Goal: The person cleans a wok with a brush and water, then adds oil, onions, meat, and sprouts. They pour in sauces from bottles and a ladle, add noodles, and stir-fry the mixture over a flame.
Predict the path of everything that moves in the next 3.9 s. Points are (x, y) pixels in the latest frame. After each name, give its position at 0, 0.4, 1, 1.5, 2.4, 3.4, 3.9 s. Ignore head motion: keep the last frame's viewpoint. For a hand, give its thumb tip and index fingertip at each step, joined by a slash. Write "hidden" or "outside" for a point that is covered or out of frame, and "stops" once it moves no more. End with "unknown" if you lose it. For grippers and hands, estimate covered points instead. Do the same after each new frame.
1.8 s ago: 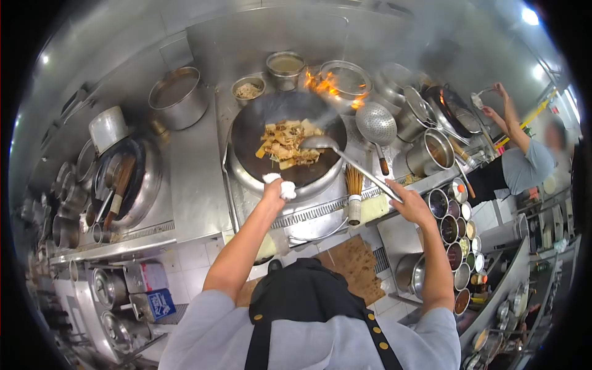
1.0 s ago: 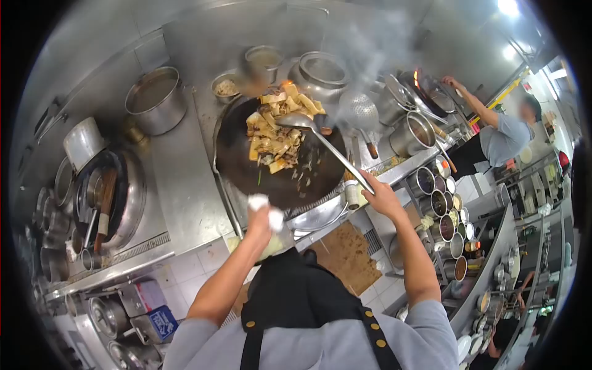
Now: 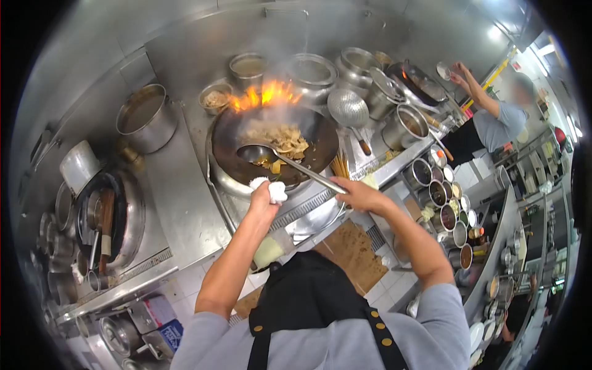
large black wok: (275, 143) (271, 150) (279, 151) (278, 139) (280, 164) (270, 134) (270, 134)
long steel ladle: (292, 165) (311, 153) (365, 158) (365, 144) (311, 142) (289, 133) (310, 148)
white cloth: (270, 189) (270, 203) (254, 209) (266, 190) (280, 231) (275, 226) (255, 239)
left hand: (269, 178)/(271, 178) (272, 198)/(269, 193) (255, 197)/(256, 195) (269, 186)/(267, 184) (279, 216)/(276, 207) (263, 207)/(272, 208) (237, 225)/(254, 221)
right hand: (337, 196)/(333, 177) (340, 202)/(341, 180) (375, 199)/(380, 184) (375, 187)/(377, 181) (350, 181)/(344, 157) (323, 161)/(316, 142) (351, 168)/(342, 150)

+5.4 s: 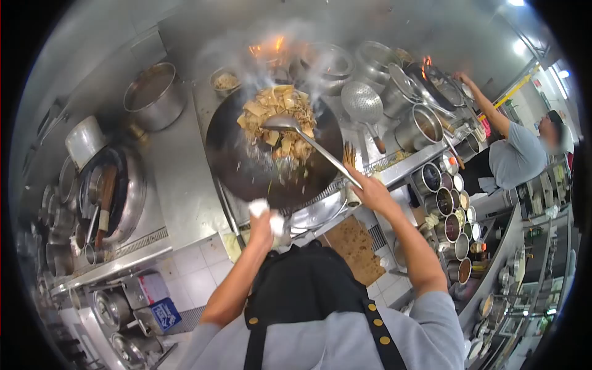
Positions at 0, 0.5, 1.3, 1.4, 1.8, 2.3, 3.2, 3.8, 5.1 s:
large black wok: (275, 148) (275, 126) stops
long steel ladle: (315, 146) (352, 156) (319, 114) (318, 116) (303, 110) (319, 125) (313, 130) (328, 155) (292, 129)
white cloth: (268, 216) (268, 174) (259, 235) (257, 235) (261, 234) stops
left hand: (270, 204)/(267, 193) (270, 163)/(269, 163) (258, 224)/(260, 223) (255, 224)/(257, 224) (263, 228)/(259, 226) (266, 227)/(256, 223) (256, 217)/(239, 204) (297, 132)/(293, 115) (211, 253)/(225, 239)
right hand: (354, 187)/(350, 163) (390, 188)/(383, 165) (332, 150)/(336, 132) (331, 149)/(336, 132) (327, 139)/(327, 122) (333, 168)/(337, 149) (347, 166)/(343, 146) (345, 208)/(345, 188) (320, 162)/(316, 140)

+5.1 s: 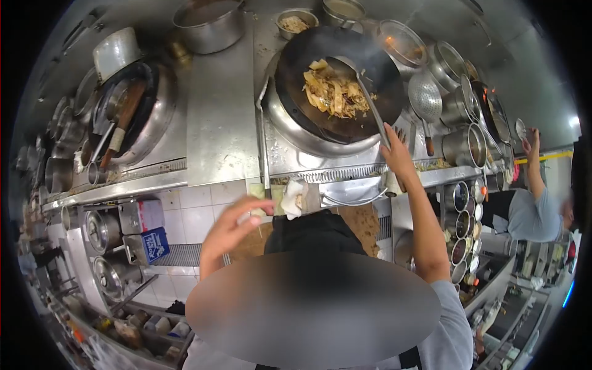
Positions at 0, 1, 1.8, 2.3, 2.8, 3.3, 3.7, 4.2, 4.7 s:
large black wok: (339, 85) (339, 85) (339, 85) (339, 85) (343, 87) (339, 106) (343, 95) (342, 87) (341, 86)
long steel ladle: (368, 100) (369, 110) (359, 109) (395, 122) (384, 145) (391, 132) (380, 142) (379, 139) (424, 140)
white cloth: (293, 198) (293, 198) (292, 192) (301, 161) (334, 140) (315, 187) (327, 145) (333, 141) (280, 195)
left hand: (258, 218)/(275, 202) (273, 234)/(266, 231) (293, 181)/(290, 179) (301, 150)/(313, 150) (334, 126)/(336, 127) (321, 168)/(322, 156) (328, 139)/(327, 133) (335, 131)/(332, 128) (282, 179)/(288, 176)
right hand: (385, 145)/(389, 122) (422, 150)/(415, 130) (386, 162)/(390, 137) (419, 177)/(422, 152) (428, 203)/(429, 177) (421, 191)/(425, 167) (419, 194)/(420, 169) (386, 197)/(401, 180) (425, 177)/(431, 168)

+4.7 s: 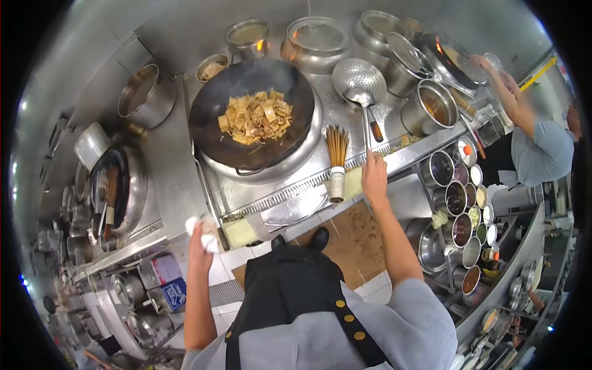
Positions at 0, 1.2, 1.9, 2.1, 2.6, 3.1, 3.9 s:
long steel ladle: (365, 125) (368, 139) (368, 139) (368, 139) (368, 139) (368, 139) (367, 130)
white cloth: (204, 234) (303, 256) (386, 344) (390, 334) (387, 303) (324, 287) (230, 216)
left hand: (198, 222)/(206, 218) (294, 239)/(313, 233) (410, 336)/(409, 325) (407, 329)/(408, 318) (400, 297)/(392, 288) (310, 279)/(315, 269) (212, 201)/(238, 193)
right hand: (365, 169)/(369, 156) (306, 272)/(319, 268) (396, 354)/(402, 351) (391, 361)/(396, 359) (405, 338)/(407, 329) (349, 293)/(347, 285) (340, 184)/(346, 174)

